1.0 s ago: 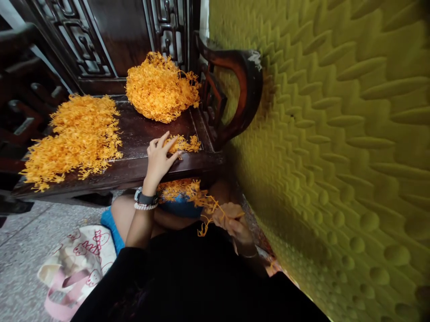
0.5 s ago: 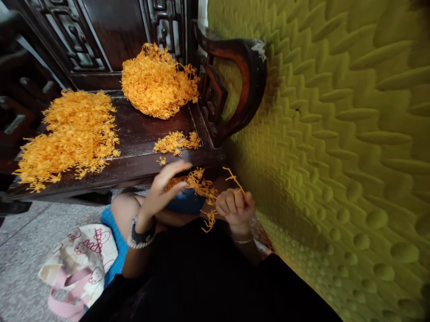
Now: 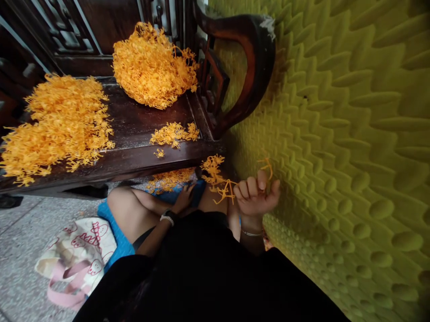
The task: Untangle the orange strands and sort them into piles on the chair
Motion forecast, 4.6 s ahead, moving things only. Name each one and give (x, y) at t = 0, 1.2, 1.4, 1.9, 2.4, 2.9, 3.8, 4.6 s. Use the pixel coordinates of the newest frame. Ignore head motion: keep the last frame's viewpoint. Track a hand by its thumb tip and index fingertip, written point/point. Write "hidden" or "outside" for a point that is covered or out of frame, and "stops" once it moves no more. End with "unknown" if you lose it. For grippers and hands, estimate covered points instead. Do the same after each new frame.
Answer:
branched orange plastic strand: (219, 181) (217, 179) (214, 187) (216, 195) (200, 199) (197, 204) (196, 234) (207, 241)
left hand: (199, 191)/(199, 187) (184, 152)/(175, 126) (186, 149)/(173, 119) (217, 205)/(222, 174) (191, 193)/(193, 194) (189, 191)/(185, 201) (157, 184)/(172, 184) unknown
right hand: (278, 177)/(261, 191) (257, 170)/(246, 184) (257, 164)/(246, 177) (239, 158)/(250, 152) (238, 178)/(231, 174) (255, 187)/(259, 186) (187, 201)/(195, 212) (197, 216)/(215, 224)

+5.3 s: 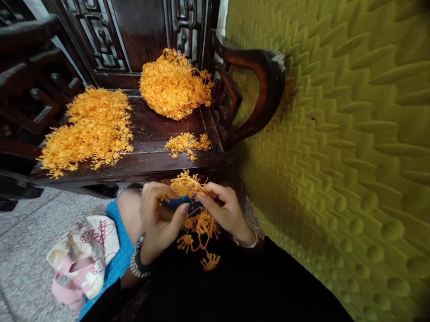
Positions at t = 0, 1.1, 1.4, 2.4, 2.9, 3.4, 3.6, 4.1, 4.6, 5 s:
branched orange plastic strand: (198, 222) (198, 231) (196, 225) (196, 236) (192, 225) (196, 215) (194, 216) (197, 217) (204, 214) (217, 197)
left hand: (182, 203)/(178, 203) (179, 197)/(180, 208) (174, 193)/(175, 208) (162, 194)/(163, 197) (165, 197)/(161, 203) (173, 202)/(171, 198) (173, 197)/(169, 201) (194, 201)/(192, 209) (199, 210)/(195, 223) (147, 200)/(153, 194)
right hand: (195, 195)/(196, 202) (191, 199)/(192, 200) (188, 200)/(183, 199) (199, 213)/(209, 210) (196, 200)/(203, 197) (203, 197)/(205, 190) (202, 198)/(206, 193) (200, 204)/(199, 208) (210, 197)/(208, 207) (239, 190)/(238, 200)

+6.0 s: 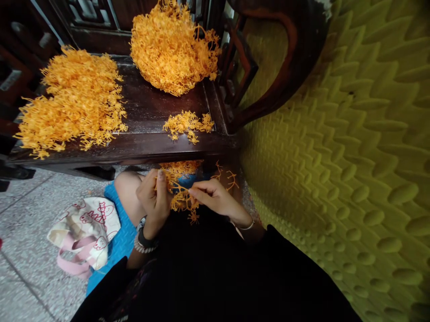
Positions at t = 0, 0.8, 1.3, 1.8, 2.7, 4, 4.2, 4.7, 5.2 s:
branched orange plastic strand: (185, 199) (187, 206) (186, 197) (183, 214) (179, 207) (178, 209) (179, 202) (185, 198) (191, 217)
left hand: (161, 174)/(164, 194) (185, 182)/(180, 204) (180, 178)/(182, 189) (183, 188)/(179, 203) (168, 182)/(172, 184) (155, 185)/(165, 195) (151, 190)/(159, 194) (180, 192)/(178, 205) (170, 188)/(168, 204)
right hand: (187, 189)/(194, 205) (191, 209)/(203, 212) (182, 187)/(187, 193) (181, 210)/(187, 210) (185, 194)/(185, 200) (183, 197)/(183, 200) (184, 192)/(186, 190) (183, 197)/(189, 194) (195, 194)/(199, 191)

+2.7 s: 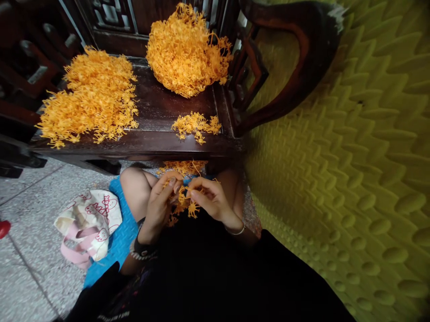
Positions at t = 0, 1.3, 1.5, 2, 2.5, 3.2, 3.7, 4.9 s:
branched orange plastic strand: (185, 202) (183, 204) (185, 198) (191, 194) (196, 213) (197, 195) (199, 201) (201, 195)
left hand: (176, 178)/(179, 181) (164, 179)/(172, 190) (160, 184)/(166, 189) (186, 188)/(183, 201) (178, 183)/(174, 199) (186, 187)/(189, 194) (192, 186)/(186, 199) (182, 176)/(181, 195)
right hand: (191, 190)/(190, 196) (189, 193)/(189, 196) (190, 188)/(191, 187) (189, 193)/(195, 191) (201, 191)/(205, 189) (201, 175)/(196, 176) (192, 191)/(197, 199) (213, 173)/(215, 195)

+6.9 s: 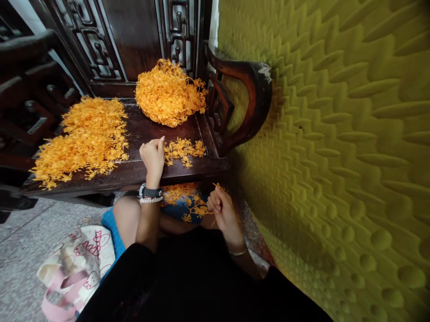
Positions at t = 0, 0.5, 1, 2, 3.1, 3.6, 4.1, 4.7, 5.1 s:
branched orange plastic strand: (200, 207) (198, 207) (200, 206) (196, 203) (214, 205) (214, 205) (214, 204) (204, 203) (204, 204)
small bunch of orange florets: (184, 150) (184, 150) (187, 147) (191, 147) (191, 147) (199, 150) (197, 149) (90, 100) hidden
left hand: (163, 137)/(166, 146) (185, 157)/(174, 138) (170, 148)/(166, 147) (105, 115)/(99, 108) (181, 135)/(169, 125) (207, 159)/(205, 134) (200, 146)/(198, 144) (98, 96)/(87, 93) unknown
right hand: (216, 187)/(219, 204) (212, 188)/(216, 204) (219, 184)/(225, 200) (213, 182)/(219, 199) (234, 187)/(236, 203) (236, 188)/(238, 204) (234, 188)/(236, 203) (223, 184)/(227, 198) (223, 186)/(226, 200)

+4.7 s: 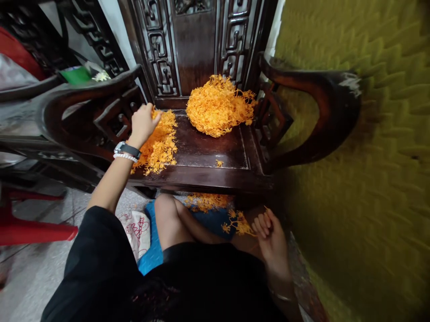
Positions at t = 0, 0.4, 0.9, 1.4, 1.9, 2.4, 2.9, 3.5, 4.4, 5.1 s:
branched orange plastic strand: (241, 224) (240, 224) (244, 229) (245, 229) (237, 230) (237, 216) (234, 217) (215, 218) (206, 216) (225, 223)
right hand: (266, 209)/(270, 227) (267, 212)/(268, 229) (272, 215)/(273, 234) (271, 212)/(269, 232) (258, 213)/(258, 232) (252, 204)/(239, 207) (265, 204)/(248, 196) (215, 215)/(213, 214) (214, 232)/(217, 242) (233, 243)/(236, 257)

